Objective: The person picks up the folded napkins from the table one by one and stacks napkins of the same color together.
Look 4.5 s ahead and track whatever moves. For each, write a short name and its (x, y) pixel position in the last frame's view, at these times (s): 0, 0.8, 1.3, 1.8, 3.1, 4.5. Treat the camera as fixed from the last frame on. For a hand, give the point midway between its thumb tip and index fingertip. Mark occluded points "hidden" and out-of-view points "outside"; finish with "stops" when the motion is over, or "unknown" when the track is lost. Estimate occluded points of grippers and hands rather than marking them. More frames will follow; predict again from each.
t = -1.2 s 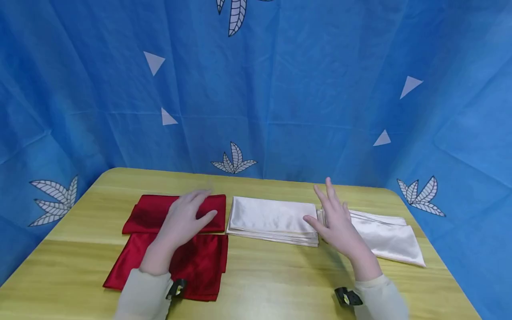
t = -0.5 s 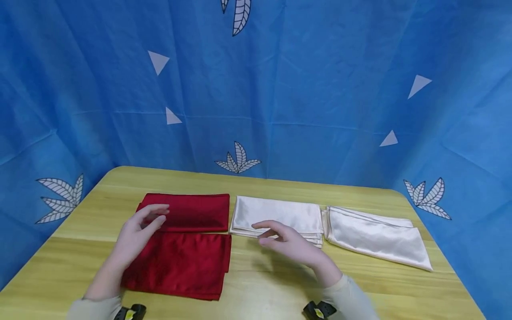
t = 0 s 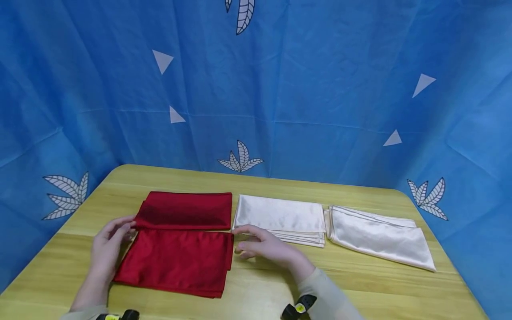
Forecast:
folded red satin napkin: (177, 261) (180, 265) (180, 266) (180, 260) (187, 209) (187, 209)
left hand: (138, 218) (150, 232) (161, 246) (158, 242) (153, 196) (187, 209)
right hand: (238, 237) (233, 247) (231, 255) (227, 248) (226, 198) (293, 223)

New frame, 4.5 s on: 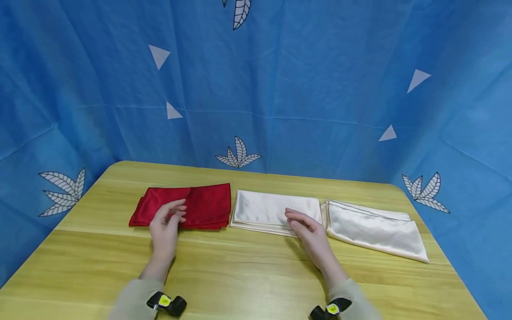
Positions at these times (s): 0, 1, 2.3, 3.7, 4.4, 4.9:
folded white satin napkin: (374, 230) (374, 230) (374, 228) (379, 223) (370, 210) (335, 181)
left hand: (185, 205) (311, 230) (345, 238) (345, 225) (337, 211) (301, 178)
right hand: (291, 218) (396, 219) (402, 229) (413, 224) (411, 208) (374, 180)

